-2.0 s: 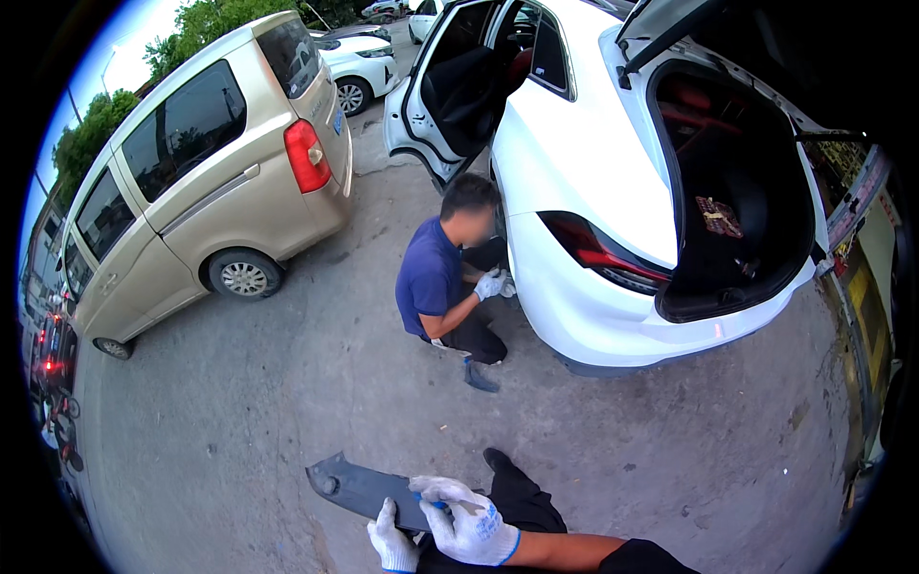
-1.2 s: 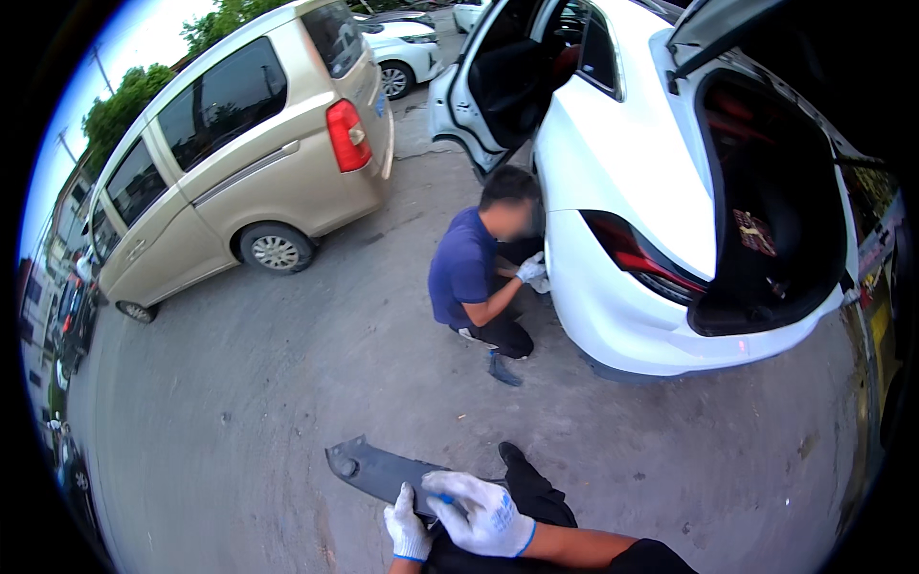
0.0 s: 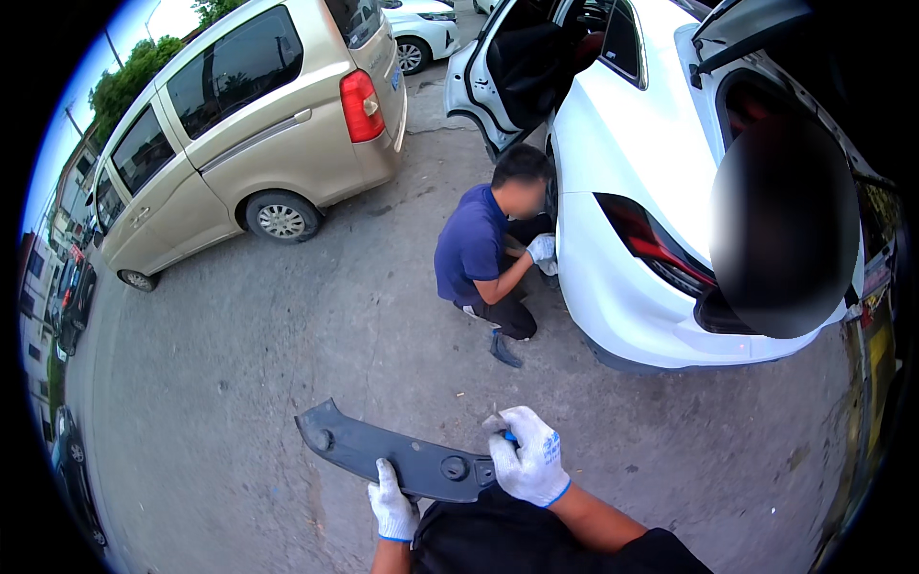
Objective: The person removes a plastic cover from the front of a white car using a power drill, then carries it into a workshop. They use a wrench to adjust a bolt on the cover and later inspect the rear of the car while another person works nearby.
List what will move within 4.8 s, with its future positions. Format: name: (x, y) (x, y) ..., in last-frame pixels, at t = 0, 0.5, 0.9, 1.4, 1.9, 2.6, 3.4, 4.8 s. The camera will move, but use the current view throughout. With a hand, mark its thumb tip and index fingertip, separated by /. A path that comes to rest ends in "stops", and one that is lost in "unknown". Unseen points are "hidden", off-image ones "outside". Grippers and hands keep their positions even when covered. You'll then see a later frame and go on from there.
dark grey plastic cover: (395, 458) (386, 451) (385, 451) (388, 455) (386, 452) (387, 454) (381, 341) (384, 459)
blue-handled pry tool: (507, 433) (490, 452) (480, 464) (478, 463) (473, 457) (460, 457) hidden (482, 456)
left hand: (380, 458)/(394, 460) (369, 455)/(385, 448) (369, 456)/(383, 449) (371, 459)/(385, 451) (368, 456)/(383, 448) (371, 455)/(388, 446) (290, 467)/(302, 454) (375, 474)/(397, 452)
right hand: (493, 437)/(491, 425) (462, 459)/(473, 445) (455, 477)/(466, 471) (453, 475)/(467, 471) (453, 470)/(461, 463) (450, 465)/(454, 458) (467, 431)/(462, 420) (461, 474)/(470, 467)

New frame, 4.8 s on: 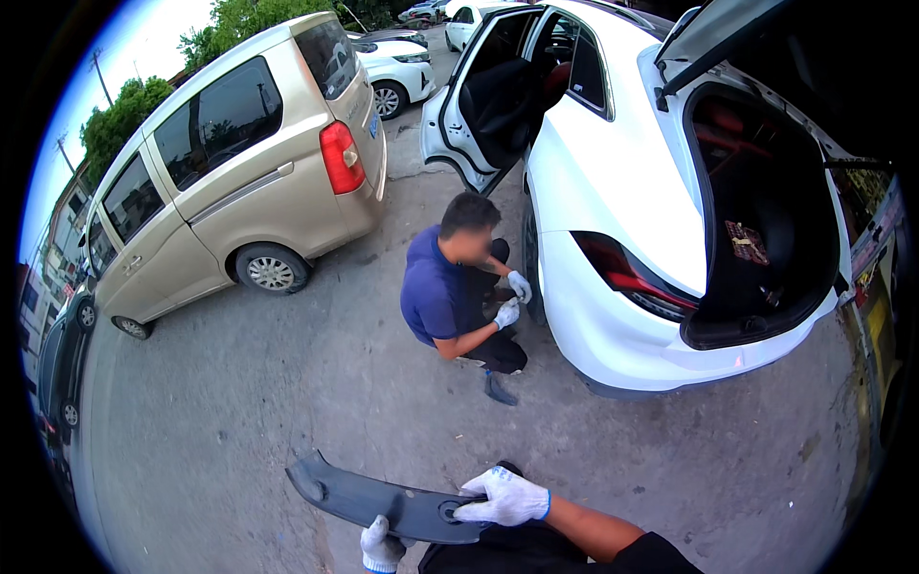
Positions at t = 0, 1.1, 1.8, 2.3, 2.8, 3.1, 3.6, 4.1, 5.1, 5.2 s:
dark grey plastic cover: (382, 505) (415, 492) (404, 508) (378, 455) (427, 506) (418, 503) (426, 492) (415, 500) outside outside
blue-handled pry tool: (474, 498) hidden hidden (504, 410) (514, 462) (504, 492) (507, 490) hidden hidden hidden
bunch of small black clips: hidden hidden (418, 545) (379, 497) hidden hidden hidden hidden hidden hidden
left hand: (375, 520)/(395, 498) (420, 503)/(433, 517) (398, 515)/(417, 532) (369, 470)/(371, 486) (412, 515)/(423, 519) (415, 503)/(419, 503) (423, 509)/(425, 516) (419, 518)/(425, 524) outside outside
right hand: (455, 515)/(464, 508) (440, 504)/(442, 503) (465, 498)/(472, 493) (471, 417)/(481, 385) (500, 480)/(492, 477) (495, 520)/(489, 515) (498, 516)/(491, 512) (489, 512)/(482, 509) outside outside

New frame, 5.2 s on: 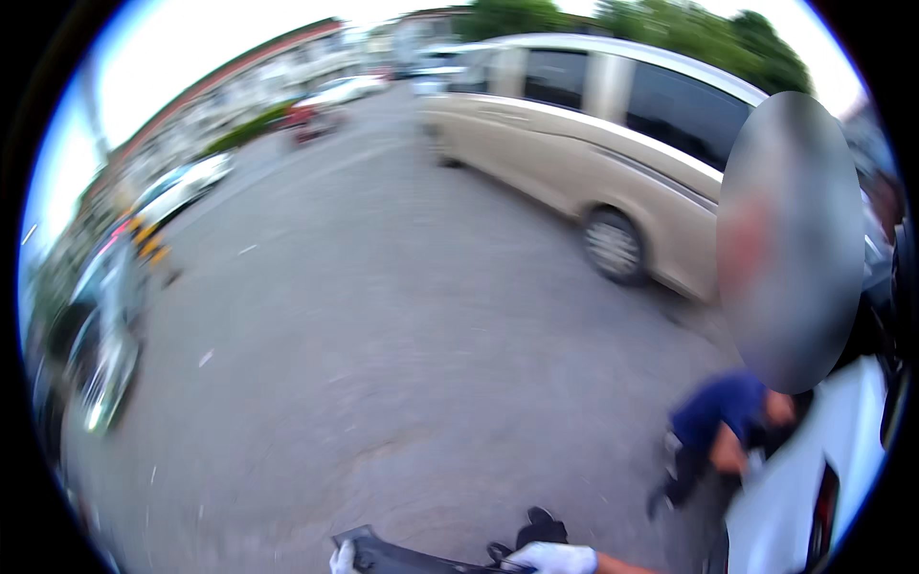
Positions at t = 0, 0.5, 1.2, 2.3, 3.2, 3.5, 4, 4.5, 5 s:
dark grey plastic cover: (419, 563) (274, 511) (168, 447) (149, 411) hidden hidden hidden hidden hidden
blue-handled pry tool: hidden (285, 433) (183, 420) (152, 396) hidden hidden hidden hidden hidden
bunch of small black clips: hidden hidden (184, 529) (98, 463) hidden hidden hidden hidden hidden
left hand: (348, 542)/(355, 538) (256, 559)/(262, 551) (181, 541)/(177, 528) (94, 470)/(96, 469) (91, 481)/(90, 480) (94, 464)/(93, 463) (95, 475)/(94, 474) unknown
right hand: outside (280, 449)/(277, 456) (173, 414)/(173, 415) (150, 399)/(151, 398) (119, 440)/(121, 443) (116, 460)/(115, 456) (112, 479)/(112, 476) (108, 511)/(107, 508) unknown

